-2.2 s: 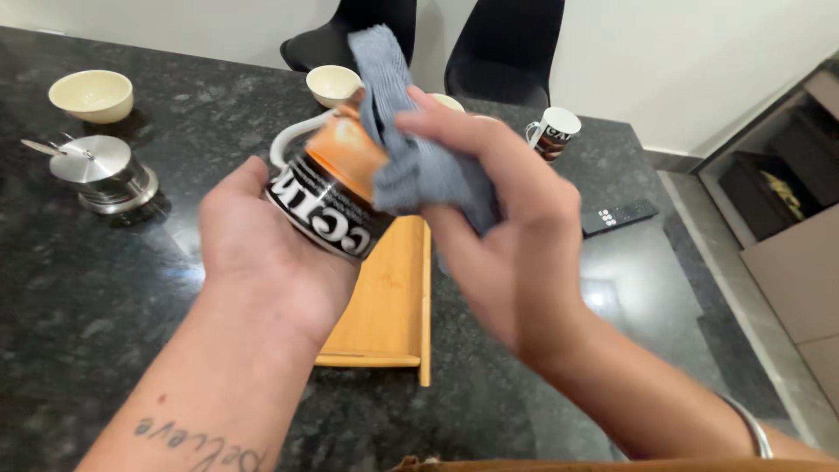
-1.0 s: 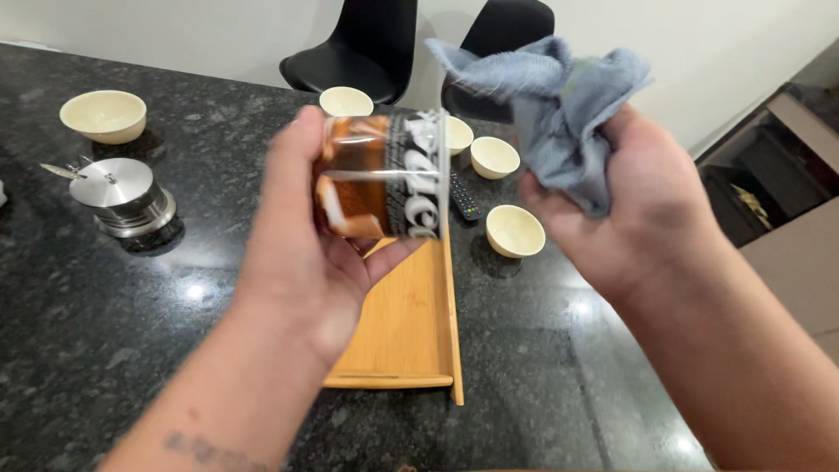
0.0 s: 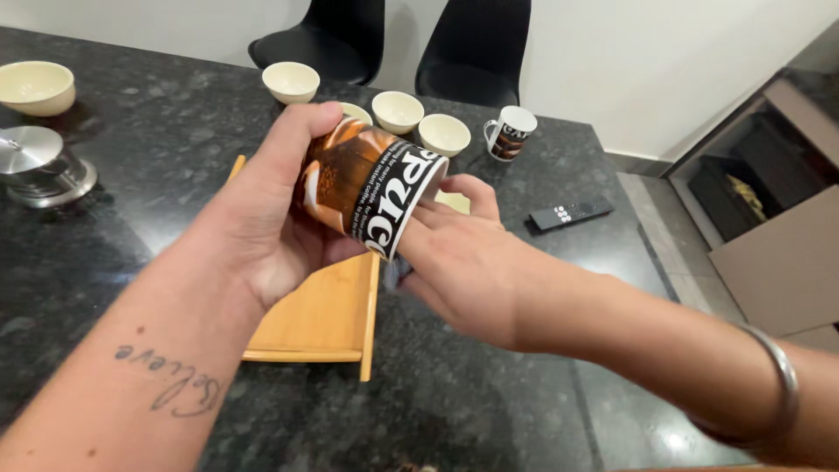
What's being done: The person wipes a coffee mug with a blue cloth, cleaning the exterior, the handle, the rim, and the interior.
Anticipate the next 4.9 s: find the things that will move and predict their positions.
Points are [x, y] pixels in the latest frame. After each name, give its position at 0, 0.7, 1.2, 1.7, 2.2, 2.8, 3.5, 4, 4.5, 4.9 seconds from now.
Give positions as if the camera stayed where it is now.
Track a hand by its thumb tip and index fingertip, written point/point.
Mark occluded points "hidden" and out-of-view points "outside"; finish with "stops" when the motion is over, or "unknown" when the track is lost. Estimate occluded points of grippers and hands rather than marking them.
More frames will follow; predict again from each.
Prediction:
cappuccino print mug: [372, 184] [366, 234] [324, 223] [185, 118] [126, 95] [206, 233] [308, 131] [348, 161] [357, 211] [351, 293]
blue cloth: [395, 273] [426, 292] [437, 262] [307, 248] [311, 144] [250, 148] [317, 82] [466, 129] [405, 188] [366, 214]
left hand: [327, 102]/[366, 134] [317, 182]/[350, 205] [238, 170]/[302, 185] [78, 91]/[150, 81] outside/[107, 32] [66, 23]/[294, 133] [232, 49]/[286, 62] [219, 136]/[336, 118] [205, 102]/[402, 145] [323, 127]/[394, 140]
right hand: [404, 292]/[368, 239] [394, 303]/[389, 263] [391, 166]/[357, 201] [304, 210]/[278, 193] [310, 170]/[315, 105] [214, 114]/[236, 132] [401, 88]/[350, 104] [476, 108]/[455, 97] [409, 213]/[399, 171] [344, 214]/[345, 187]

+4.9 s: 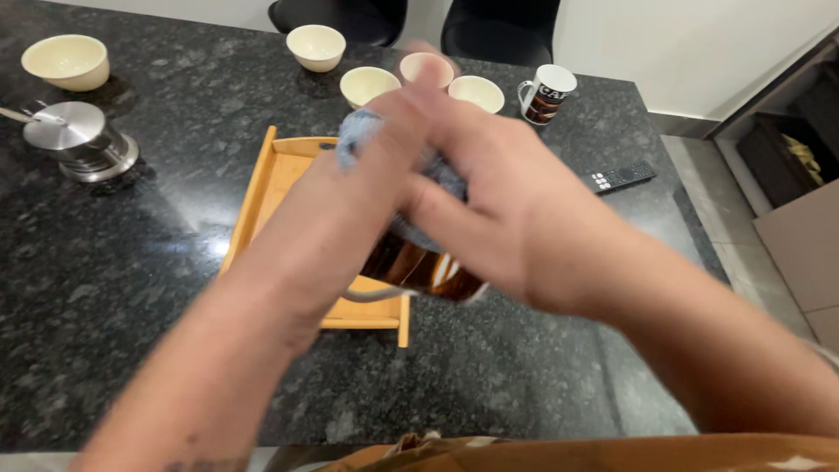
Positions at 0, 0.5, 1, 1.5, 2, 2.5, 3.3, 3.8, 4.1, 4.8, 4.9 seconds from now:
cappuccino print mug: [417, 265] [185, 97] [105, 98] [107, 181] [245, 109] [424, 160] [642, 153] [523, 139] [520, 128] [565, 200] [583, 200]
blue cloth: [426, 184] [315, 237] [192, 89] [116, 107] [409, 172] [491, 186] [595, 252] [574, 183] [618, 154] [592, 148] [600, 146]
left hand: [416, 88]/[456, 105] [78, 79]/[205, 56] outside/[235, 57] [207, 240]/[245, 235] [223, 60]/[270, 70] [376, 142]/[409, 139] [618, 89]/[611, 145] [448, 129]/[494, 112] [443, 124]/[493, 99] [525, 112]/[540, 147] [551, 128]/[556, 152]
right hand: [408, 183]/[402, 155] [308, 173]/[272, 195] [194, 100]/[163, 46] [96, 132]/[123, 99] [413, 168]/[403, 157] [506, 206]/[505, 168] [596, 181]/[554, 192] [558, 203]/[560, 173] [627, 141]/[615, 129] [657, 125]/[611, 113] [642, 131]/[600, 122]

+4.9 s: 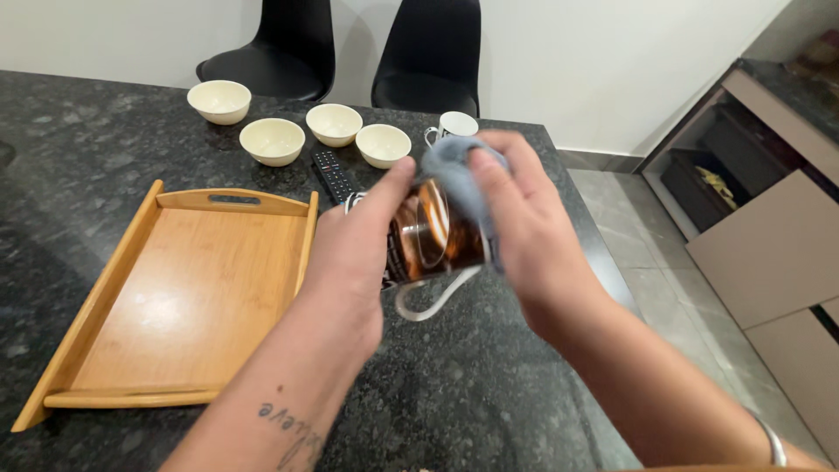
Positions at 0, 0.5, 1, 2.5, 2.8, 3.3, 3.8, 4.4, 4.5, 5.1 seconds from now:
cappuccino print mug: [430, 233] [457, 221] [434, 245] [382, 276] stops
cappuccino print mug: [456, 128] [456, 128] [456, 128] [462, 132] [469, 147] [449, 154] [267, 255] [55, 231] [25, 229] outside
blue cloth: [461, 177] [503, 191] [521, 233] [464, 154] [497, 149] [523, 93] [228, 141] [58, 141] [27, 141] outside
left hand: [403, 163]/[422, 186] [420, 184]/[423, 232] [461, 297]/[432, 237] [401, 316]/[357, 269] [413, 305]/[326, 256] [408, 69]/[432, 118] [235, 184]/[288, 183] outside/[111, 161] outside/[60, 159] outside/[59, 115]
right hand: [491, 159]/[461, 154] [495, 170]/[474, 161] [492, 261]/[470, 225] [466, 153]/[467, 139] [482, 141]/[479, 139] [477, 78]/[445, 109] [253, 121]/[240, 144] [67, 189]/[55, 145] [69, 218]/[71, 165] outside

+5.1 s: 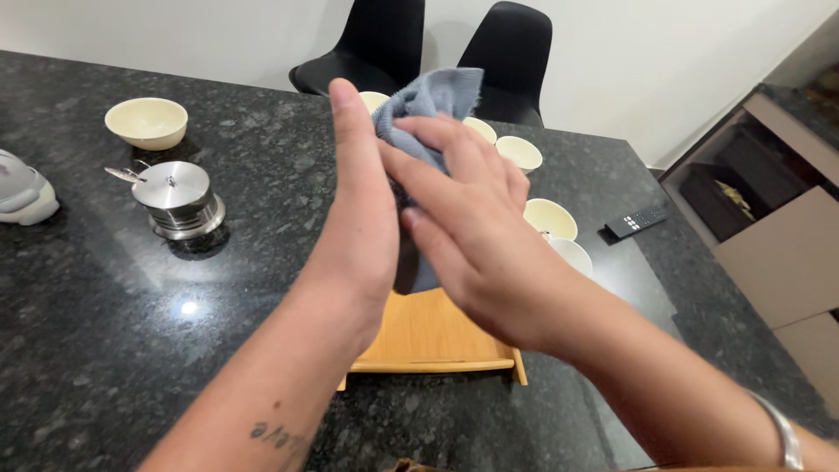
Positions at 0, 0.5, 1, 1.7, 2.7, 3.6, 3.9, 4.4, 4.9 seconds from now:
cappuccino print mug: [401, 216] [410, 206] [389, 193] [387, 127] [482, 149] [475, 289] [449, 262] [449, 267] [473, 290]
blue cloth: [426, 118] [457, 188] [542, 162] [389, 171] hidden [495, 135] [529, 175] [483, 146] [512, 181]
left hand: [342, 104]/[431, 120] [321, 103]/[418, 156] [283, 83]/[401, 111] [293, 110]/[357, 108] [404, 43]/[457, 79] [493, 167]/[516, 202] [463, 180]/[468, 233] [428, 157]/[427, 241] [458, 178]/[462, 265]
right hand: [423, 204]/[392, 156] [445, 178]/[431, 143] [540, 167]/[519, 116] [423, 215]/[391, 146] [540, 109]/[486, 122] [572, 105]/[499, 132] [537, 127]/[495, 153] [459, 167]/[467, 130] [521, 197]/[503, 173]

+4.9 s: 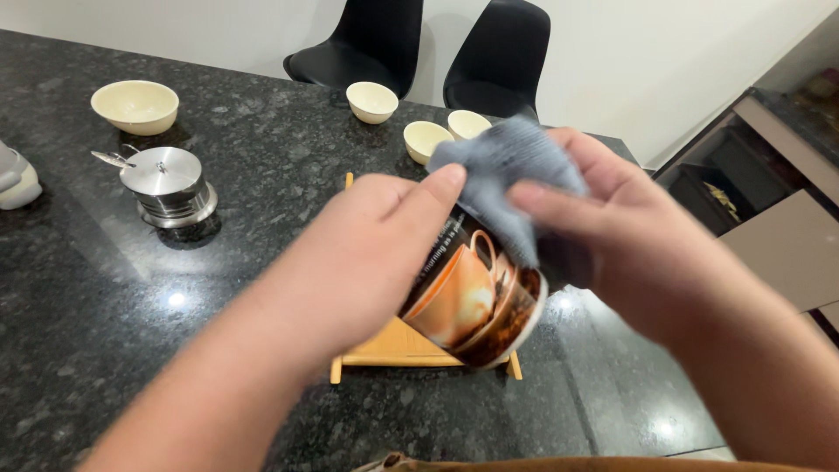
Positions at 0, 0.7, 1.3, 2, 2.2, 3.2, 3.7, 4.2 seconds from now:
cappuccino print mug: [469, 286] [435, 214] [445, 276] [421, 239] [436, 240] [397, 145] [539, 148] [550, 194]
blue cloth: [511, 177] [559, 223] [479, 163] [603, 135] [457, 138] [441, 249] [534, 250] [631, 103]
left hand: [458, 172]/[459, 261] [418, 78]/[443, 204] [460, 180]/[448, 254] [415, 128]/[418, 215] [417, 143]/[423, 207] [290, 42]/[400, 65] [472, 91]/[534, 80] [484, 168]/[526, 135]
right hand: [520, 193]/[502, 169] [561, 137]/[510, 217] [467, 186]/[451, 177] [658, 55]/[562, 88] [444, 149]/[447, 113] [451, 284]/[428, 238] [544, 146]/[487, 146] [651, 118]/[612, 80]

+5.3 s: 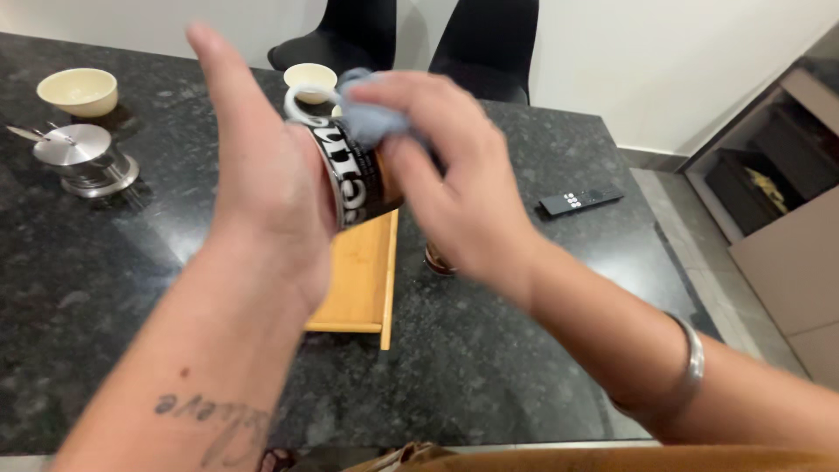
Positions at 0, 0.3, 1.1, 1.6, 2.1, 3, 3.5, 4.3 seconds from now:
cappuccino print mug: [361, 170] [363, 210] [211, 123] [213, 155] [216, 172] [188, 178] [194, 183] [163, 131]
blue cloth: [374, 115] [389, 91] [303, 89] [270, 158] [238, 225] [186, 214] [211, 250] [243, 226]
left hand: [205, 41]/[381, 66] [345, 80]/[386, 131] [209, 117]/[268, 132] [183, 147]/[243, 128] [207, 102]/[233, 159] [182, 80]/[189, 98] [167, 90]/[183, 100] [102, 51]/[118, 66]
right hand: [398, 147]/[360, 91] [419, 102]/[388, 56] [309, 65]/[297, 39] [245, 198]/[237, 180] [234, 206]/[218, 190] [170, 175]/[190, 187] [151, 255]/[167, 215] [235, 178]/[238, 194]

